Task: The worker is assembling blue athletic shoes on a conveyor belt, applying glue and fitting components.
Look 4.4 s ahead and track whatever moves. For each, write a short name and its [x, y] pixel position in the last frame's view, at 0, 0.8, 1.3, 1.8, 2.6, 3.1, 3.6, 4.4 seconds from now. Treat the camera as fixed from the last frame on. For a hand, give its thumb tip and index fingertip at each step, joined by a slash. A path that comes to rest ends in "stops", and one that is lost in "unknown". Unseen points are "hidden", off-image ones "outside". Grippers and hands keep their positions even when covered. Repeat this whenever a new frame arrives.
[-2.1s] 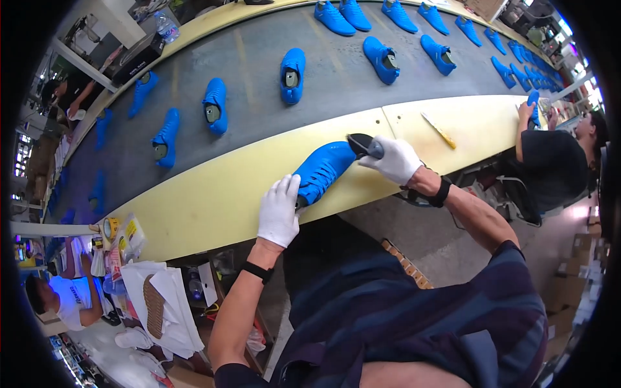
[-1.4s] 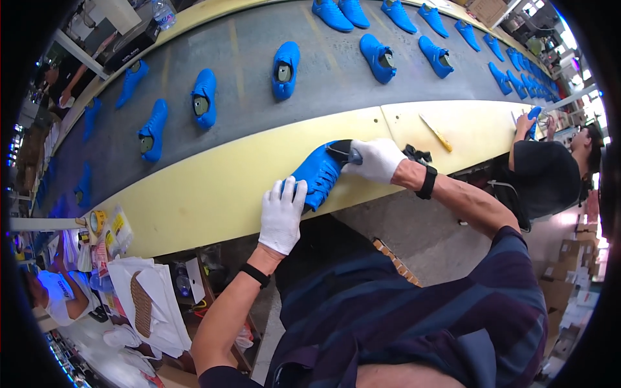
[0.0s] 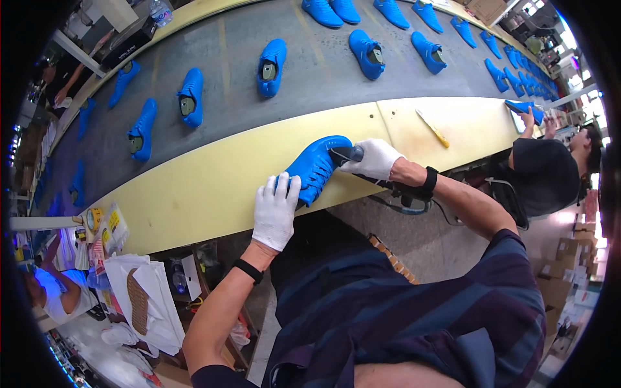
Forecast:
blue athletic shoe: [315, 170] [314, 169] [314, 170] [316, 167] [324, 149] [321, 149] [320, 151] [311, 178]
small black electric iron: [357, 158] [353, 156] [348, 155] [371, 155] [416, 129] stops
left hand: [288, 205]/[296, 177] [289, 206]/[298, 179] [290, 206]/[299, 179] [288, 204]/[295, 174] [302, 190]/[292, 177] [300, 188]/[285, 180] [302, 186]/[292, 166] [297, 210]/[290, 206]
right hand: [343, 168]/[354, 162] [341, 167]/[354, 162] [336, 169]/[351, 162] [358, 163]/[369, 159] [296, 181]/[297, 166] [294, 179]/[292, 167] [306, 180]/[304, 175] [328, 200]/[327, 184]

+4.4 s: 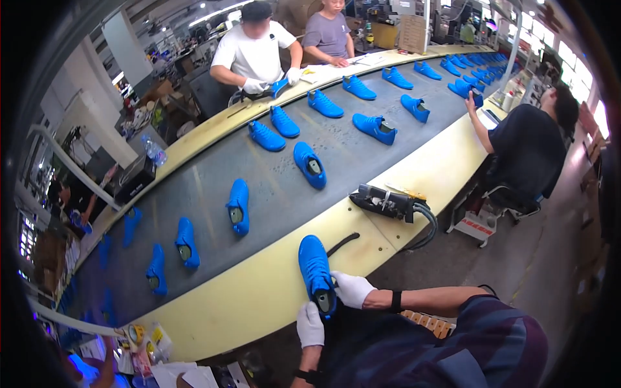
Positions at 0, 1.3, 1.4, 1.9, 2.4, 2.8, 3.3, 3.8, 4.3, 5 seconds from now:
blue athletic shoe: [317, 275] [316, 272] [313, 270] [308, 268] [308, 266] [314, 256] [277, 288] [183, 246] stops
blue athletic shoe: [239, 206] [239, 206] [239, 206] [239, 206] [239, 206] [239, 206] [239, 206] [239, 206] [178, 202] [221, 215]
small black electric iron: [382, 203] [382, 203] [382, 203] [382, 203] [379, 201] [361, 245] [382, 219] [379, 222] [386, 220] [374, 223]
left hand: [313, 304]/[309, 302] [298, 272]/[325, 265] [298, 272]/[324, 264] [297, 276]/[322, 269] [292, 270]/[322, 267] [299, 255]/[323, 253] [266, 298]/[290, 290] [177, 266]/[192, 258] [217, 232]/[203, 236] [248, 255]/[244, 250]
right hand: [336, 288]/[331, 275] [330, 282]/[332, 265] [326, 279]/[331, 267] [324, 291]/[328, 272] [366, 199]/[373, 189] [358, 261]/[366, 244] [361, 220]/[369, 207] [364, 213]/[367, 206] [368, 210]/[369, 203] [354, 214]/[363, 210]

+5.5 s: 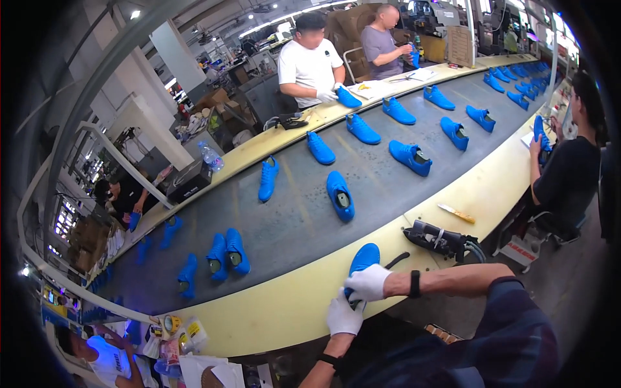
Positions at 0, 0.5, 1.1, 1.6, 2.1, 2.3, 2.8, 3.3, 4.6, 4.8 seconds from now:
blue athletic shoe: [362, 269] [365, 271] [365, 275] [372, 283] [374, 291] [373, 289] [381, 267] [388, 261] [363, 297] [371, 289]
small black electric iron: [435, 240] [435, 240] [435, 240] [435, 240] [442, 237] [435, 236] [421, 271] [445, 252] [440, 240] [438, 239]
left hand: [363, 302]/[343, 289] [363, 301]/[349, 301] [358, 299]/[349, 294] [355, 292]/[374, 296] [354, 298]/[383, 297] [352, 289]/[383, 290] [364, 261]/[393, 260] [370, 259]/[401, 264] [352, 321]/[377, 314] [354, 322]/[377, 319]
right hand: [356, 292]/[355, 281] [353, 297]/[353, 292] [366, 294]/[360, 288] [383, 312]/[384, 308] [421, 237]/[424, 230] [423, 230]/[428, 224] [425, 294]/[434, 277] [439, 274]/[453, 260] [421, 234]/[430, 224] [422, 234]/[431, 227]

